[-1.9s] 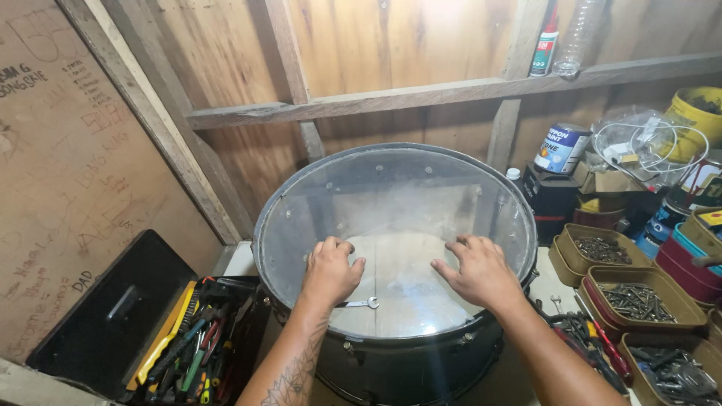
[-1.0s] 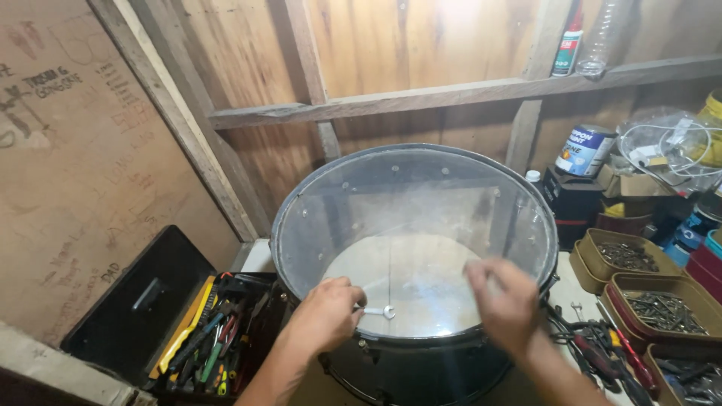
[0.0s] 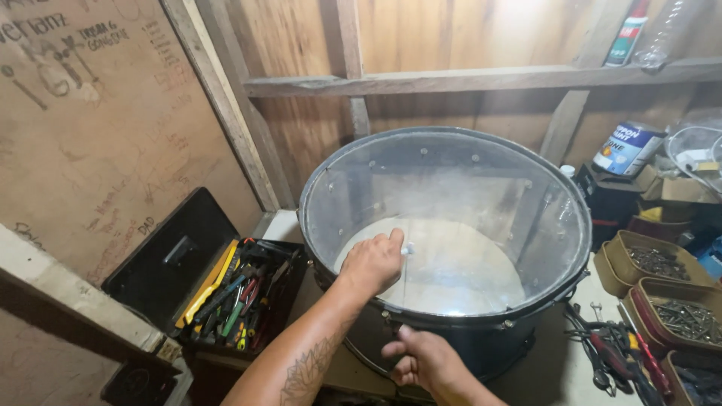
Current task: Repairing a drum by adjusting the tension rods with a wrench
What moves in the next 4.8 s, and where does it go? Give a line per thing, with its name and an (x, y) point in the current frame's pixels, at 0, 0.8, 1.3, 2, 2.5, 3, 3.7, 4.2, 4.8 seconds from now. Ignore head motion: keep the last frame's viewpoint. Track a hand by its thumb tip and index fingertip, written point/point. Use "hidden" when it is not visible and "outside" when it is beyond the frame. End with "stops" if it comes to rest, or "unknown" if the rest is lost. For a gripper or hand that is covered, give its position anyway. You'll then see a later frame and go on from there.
small silver combination wrench: (400, 251) (374, 330) (398, 372) (369, 332) (383, 363) (371, 322) (419, 356) (373, 335) (379, 353)
left hand: (404, 253)/(393, 244) (377, 321)/(387, 337) (389, 327)/(400, 336) (367, 330)/(375, 346) (384, 332)/(394, 339) (376, 323)/(359, 320) (400, 327)/(411, 333) (379, 334)/(390, 340) (381, 339)/(393, 348)
right hand: (403, 329)/(386, 352) (431, 304)/(387, 333) (430, 310)/(386, 336) (430, 308)/(390, 334) (430, 310)/(386, 336) (431, 307)/(391, 333) (428, 309)/(409, 343) (433, 310)/(388, 331) (430, 307)/(383, 329)

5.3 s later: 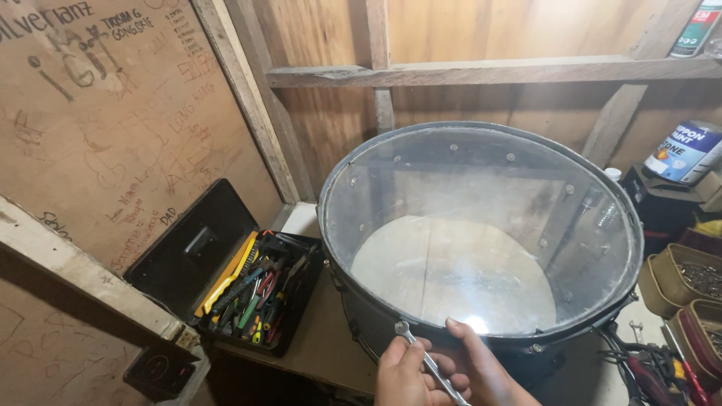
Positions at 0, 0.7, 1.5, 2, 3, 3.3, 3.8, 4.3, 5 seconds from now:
small silver combination wrench: (433, 367) (382, 324) (409, 357) (381, 325) (409, 356) (381, 327) (395, 361) (423, 356) (375, 333)
left hand: (420, 341)/(428, 348) (380, 327)/(364, 332) (415, 344)/(423, 347) (379, 331)/(363, 332) (412, 342)/(425, 343) (383, 331)/(365, 342) (397, 353)/(411, 359) (418, 341)/(429, 340) (380, 337)/(362, 351)
right hand: (447, 321)/(414, 348) (449, 317)/(405, 338) (450, 320)/(396, 340) (448, 317)/(406, 337) (446, 320)/(400, 338) (448, 317)/(405, 336) (448, 318)/(400, 334) (443, 321)/(403, 348) (444, 317)/(406, 338)

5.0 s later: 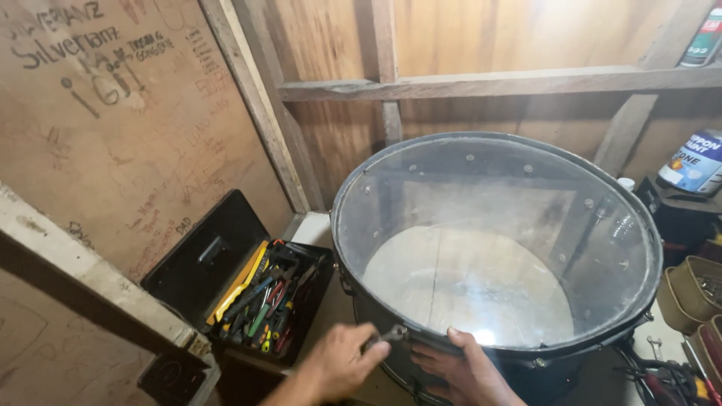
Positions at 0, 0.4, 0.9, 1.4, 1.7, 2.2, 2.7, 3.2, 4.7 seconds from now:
small silver combination wrench: (381, 339) (410, 369) (442, 365) (397, 342) (388, 330) (406, 370) (444, 364) (397, 350) (408, 348)
left hand: (387, 343)/(369, 357) (405, 355)/(419, 372) (420, 343)/(428, 348) (399, 346)/(404, 358) (390, 337)/(374, 335) (408, 351)/(420, 360) (424, 335)/(432, 341) (423, 383)/(403, 368) (435, 361)/(421, 353)
right hand: (451, 325)/(413, 345) (449, 326)/(403, 341) (448, 326)/(448, 358) (453, 328)/(411, 340) (451, 324)/(413, 342) (451, 326)/(407, 343) (455, 320)/(464, 374) (451, 330)/(398, 337) (448, 330)/(409, 329)

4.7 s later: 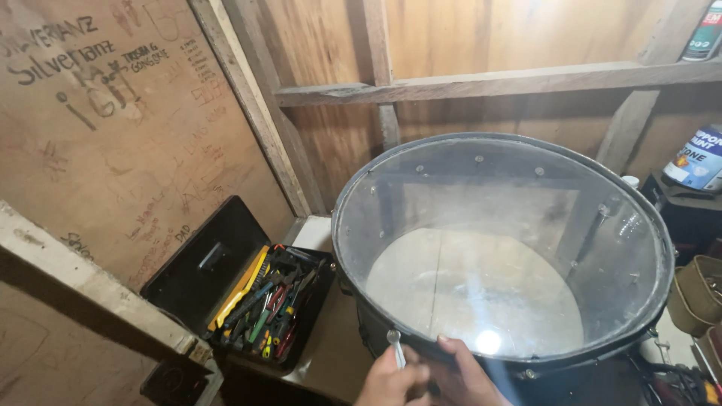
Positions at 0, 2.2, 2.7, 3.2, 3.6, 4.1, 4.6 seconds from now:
small silver combination wrench: (399, 358) hidden (304, 278) (316, 221) (304, 273) (386, 358) (355, 311)
black drum with clear head: (500, 265) (457, 261) (448, 264) (449, 269) (463, 266) (464, 264) (472, 265)
right hand: (439, 339)/(400, 338) (616, 323)/(623, 364) (493, 379)/outside unknown

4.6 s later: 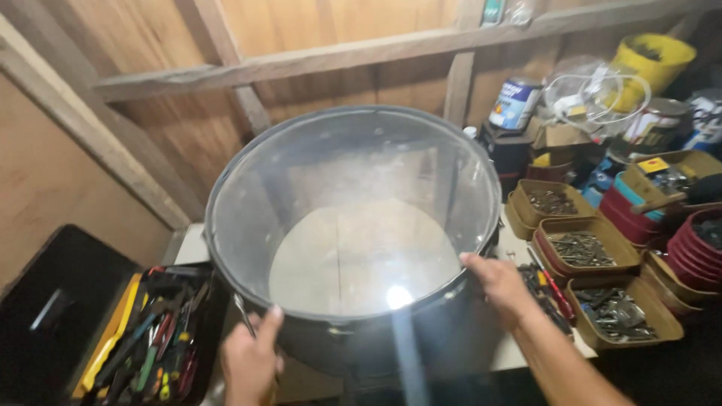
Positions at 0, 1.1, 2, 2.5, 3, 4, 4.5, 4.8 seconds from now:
small silver combination wrench: (246, 318) (342, 371) (326, 339) (323, 371) (315, 339) (369, 347) (363, 356) (310, 338)
left hand: (277, 310)/(274, 334) (341, 357)/(354, 360) (329, 345)/(339, 352) (325, 351)/(336, 359) (318, 341)/(320, 360) (340, 326)/(354, 330) (341, 326)/(354, 337) (317, 339)/(294, 364)
right hand: (463, 257)/(479, 278) (363, 307)/(353, 353) (373, 301)/(344, 339) (364, 301)/(329, 343) (364, 301)/(333, 334) (363, 298)/(347, 351) (364, 298)/(343, 349) (367, 298)/(329, 337)

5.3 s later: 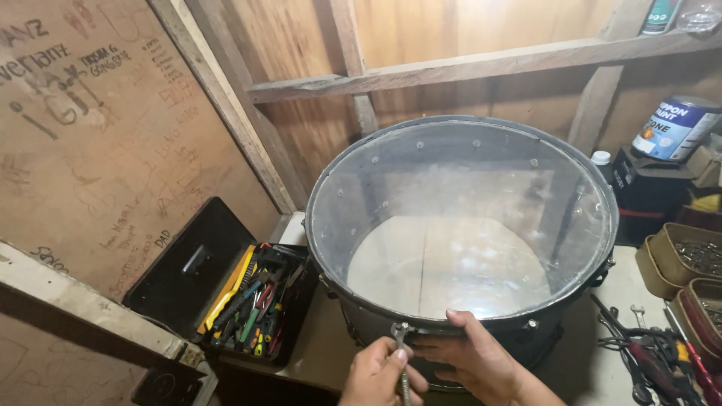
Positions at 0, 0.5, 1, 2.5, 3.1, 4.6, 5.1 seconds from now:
small silver combination wrench: (403, 365) (450, 361) (389, 328) (393, 329) (399, 343) (389, 332) (404, 357)
left hand: (404, 349)/(414, 358) (423, 332)/(437, 341) (398, 337)/(369, 349) (395, 332)/(373, 347) (403, 341)/(409, 358) (390, 332)/(372, 349) (403, 349)/(418, 357)
right hand: (450, 310)/(406, 341) (450, 313)/(429, 357) (455, 313)/(411, 342) stops

